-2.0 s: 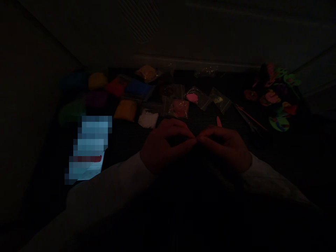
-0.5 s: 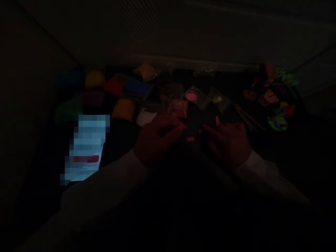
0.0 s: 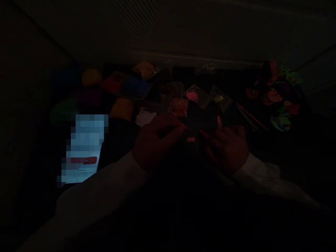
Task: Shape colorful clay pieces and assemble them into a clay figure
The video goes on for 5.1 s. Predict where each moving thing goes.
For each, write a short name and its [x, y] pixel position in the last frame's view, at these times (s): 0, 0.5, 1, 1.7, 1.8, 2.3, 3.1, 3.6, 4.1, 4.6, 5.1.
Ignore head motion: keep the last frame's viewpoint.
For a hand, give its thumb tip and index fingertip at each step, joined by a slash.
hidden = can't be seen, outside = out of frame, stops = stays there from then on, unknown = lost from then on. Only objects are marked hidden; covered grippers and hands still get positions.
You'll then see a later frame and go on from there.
tiny pink clay ball: hidden hidden hidden [213, 130] [213, 131] [194, 132] hidden hidden hidden hidden hidden
left hand: [182, 128]/[185, 129] [183, 129]/[185, 130] [182, 127]/[185, 130] [190, 134]/[190, 132] [191, 134]/[190, 132] [194, 137]/[194, 136] [192, 136]/[193, 135] [182, 145]/[182, 143] [183, 147]/[179, 143] [185, 135]/[179, 137] [186, 137]/[187, 146]
right hand: [205, 144]/[200, 132] [205, 144]/[200, 132] [206, 145]/[201, 131] [214, 134]/[211, 132] [215, 135]/[211, 133] [203, 148]/[194, 133] [208, 146]/[198, 132] [205, 140]/[200, 135] [206, 140]/[201, 134] [205, 140]/[200, 134] [192, 149]/[186, 139]

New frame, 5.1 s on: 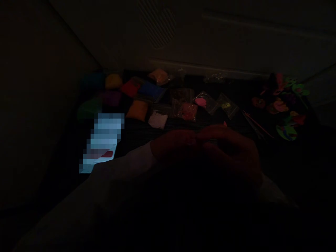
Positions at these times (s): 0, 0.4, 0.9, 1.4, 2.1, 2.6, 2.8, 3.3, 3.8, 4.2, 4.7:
left hand: [196, 138]/[197, 147] [197, 140]/[198, 146] [194, 129]/[191, 138] [196, 143]/[197, 141] [196, 145]/[201, 143] [196, 146]/[201, 142] [196, 147]/[201, 143] [198, 148]/[200, 144] [197, 149]/[204, 142] [197, 149]/[204, 142] [196, 145]/[201, 140]
right hand: [203, 148]/[198, 139] [202, 147]/[199, 143] [211, 138]/[209, 138] [207, 140]/[205, 142] [205, 141]/[205, 142] [205, 140]/[205, 141] [205, 140]/[206, 141] [205, 140]/[205, 141] [216, 149]/[207, 140] [214, 149]/[206, 140] [213, 151]/[205, 143]

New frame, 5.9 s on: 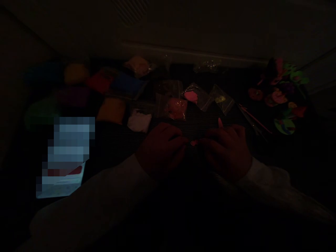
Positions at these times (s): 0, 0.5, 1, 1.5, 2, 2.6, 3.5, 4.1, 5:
small pink clay cluster: [193, 143] [194, 142] [194, 142] [193, 141] [191, 137] stops
right hand: [205, 149]/[199, 141] [205, 143]/[204, 137] [202, 139]/[200, 135] [202, 140]/[200, 136] [205, 136]/[196, 129] [205, 142]/[193, 132] [205, 139]/[195, 132] [202, 150]/[191, 145] [207, 141]/[198, 134]

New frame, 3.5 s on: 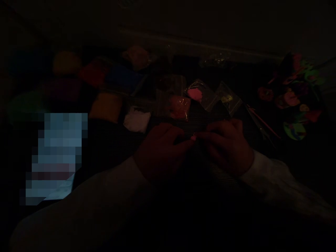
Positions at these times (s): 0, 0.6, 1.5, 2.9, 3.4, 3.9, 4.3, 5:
left hand: [184, 149]/[196, 140] [184, 146]/[195, 141] [181, 145]/[189, 141] [184, 149]/[195, 143] [184, 145]/[195, 138] [184, 146]/[195, 140] [183, 146]/[193, 141] [184, 147]/[193, 142]
right hand: [208, 143]/[198, 134] [204, 154]/[193, 148] [211, 145]/[201, 137] [208, 145]/[196, 136] [207, 151]/[195, 147] stops

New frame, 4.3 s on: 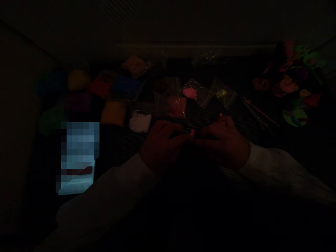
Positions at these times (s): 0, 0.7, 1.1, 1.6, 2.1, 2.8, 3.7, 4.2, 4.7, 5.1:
right hand: [204, 146]/[192, 142] [203, 146]/[192, 142] [204, 145]/[192, 140] [205, 145]/[193, 140] [204, 145]/[193, 140] [204, 142]/[191, 135] [204, 143]/[192, 136] [203, 141]/[192, 134] [205, 142]/[194, 135] [204, 142]/[194, 136]

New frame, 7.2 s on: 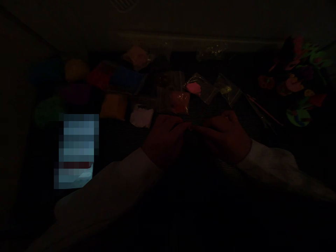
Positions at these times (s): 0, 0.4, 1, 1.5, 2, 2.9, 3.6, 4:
small pink clay cluster: [191, 128] [190, 128] [190, 127] hidden hidden [226, 159] [237, 206] hidden
left hand: [182, 134]/[190, 125] [182, 133]/[191, 121] [182, 132]/[190, 122] [182, 132]/[189, 121] [182, 131]/[189, 120] [208, 159]/[213, 148] [237, 220]/[229, 202] [206, 169]/[208, 160]
right hand: [204, 137]/[193, 127] [205, 136]/[193, 125] [204, 136]/[193, 127] [201, 136]/[190, 127] [196, 131]/[186, 125] [225, 171]/[223, 163] [312, 192]/[310, 167] [221, 153]/[212, 138]

